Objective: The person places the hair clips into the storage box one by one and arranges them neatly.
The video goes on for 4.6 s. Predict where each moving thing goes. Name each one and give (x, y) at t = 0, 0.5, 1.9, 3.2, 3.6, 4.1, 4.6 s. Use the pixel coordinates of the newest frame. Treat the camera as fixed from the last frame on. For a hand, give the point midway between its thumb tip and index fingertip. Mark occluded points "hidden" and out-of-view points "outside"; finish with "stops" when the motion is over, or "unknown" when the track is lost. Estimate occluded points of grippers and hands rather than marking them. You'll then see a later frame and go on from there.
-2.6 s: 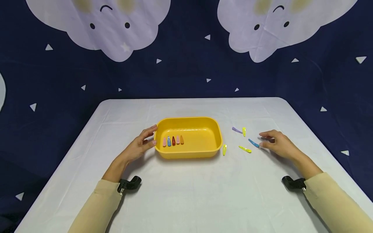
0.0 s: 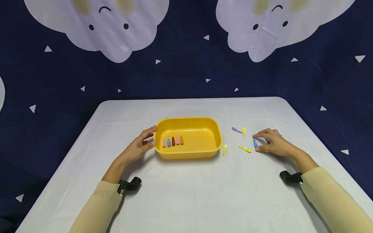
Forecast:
blue hair clip: (255, 144) (255, 143) (250, 127) (211, 120) (197, 123) (187, 127) (184, 130)
right hand: (256, 143) (255, 143) (250, 127) (211, 121) (197, 123) (186, 127) (184, 129)

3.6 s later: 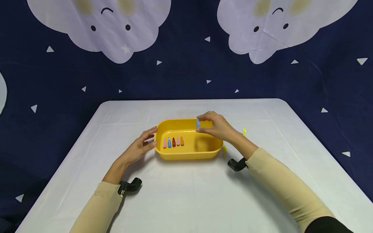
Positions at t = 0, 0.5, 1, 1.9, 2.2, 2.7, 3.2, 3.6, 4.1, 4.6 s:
blue hair clip: (198, 124) (188, 128) (185, 131) (186, 138) stops
right hand: (197, 124) (187, 128) (185, 130) (185, 139) (185, 140) (185, 140) (185, 141) (185, 141) (184, 138) (189, 129)

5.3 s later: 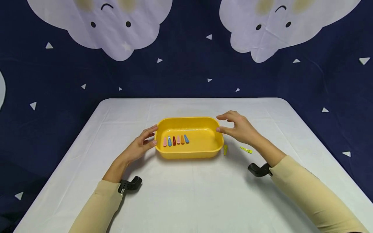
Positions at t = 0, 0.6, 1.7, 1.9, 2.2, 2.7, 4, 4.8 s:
yellow hair clip: (247, 150) (247, 150) (246, 150) (246, 150) (246, 149) (246, 149) (246, 147) (239, 130)
right hand: (217, 124) (246, 138) (251, 146) (249, 147) (247, 148) (246, 149) (246, 148) (239, 131)

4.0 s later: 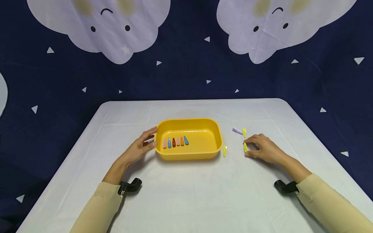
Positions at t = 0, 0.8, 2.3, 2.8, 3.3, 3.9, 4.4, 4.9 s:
yellow hair clip: (245, 148) (238, 130) (196, 127) (191, 131) (190, 135) (191, 139) stops
right hand: (245, 149) (238, 132) (195, 129) (191, 131) (189, 137) (190, 140) stops

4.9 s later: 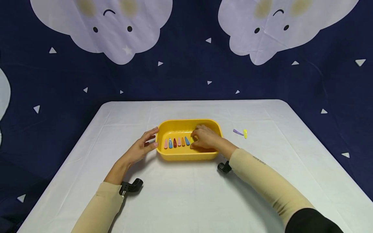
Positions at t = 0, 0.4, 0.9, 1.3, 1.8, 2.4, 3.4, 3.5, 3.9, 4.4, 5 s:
right hand: (191, 142) (191, 142) (191, 141) (193, 134) (205, 123) (227, 131) (225, 151) (226, 152) (230, 158) (230, 156) (226, 153)

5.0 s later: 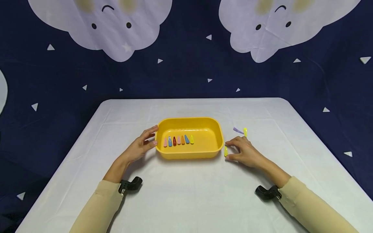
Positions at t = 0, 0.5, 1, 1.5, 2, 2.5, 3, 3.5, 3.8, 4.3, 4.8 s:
yellow hair clip: (226, 151) (226, 152) (226, 152) (226, 151) (228, 148) (231, 137) (224, 130) (209, 128) (202, 128) (197, 131) (197, 136)
right hand: (226, 151) (225, 152) (226, 152) (226, 152) (228, 149) (231, 138) (224, 131) (209, 129) (202, 129) (197, 132) (196, 137)

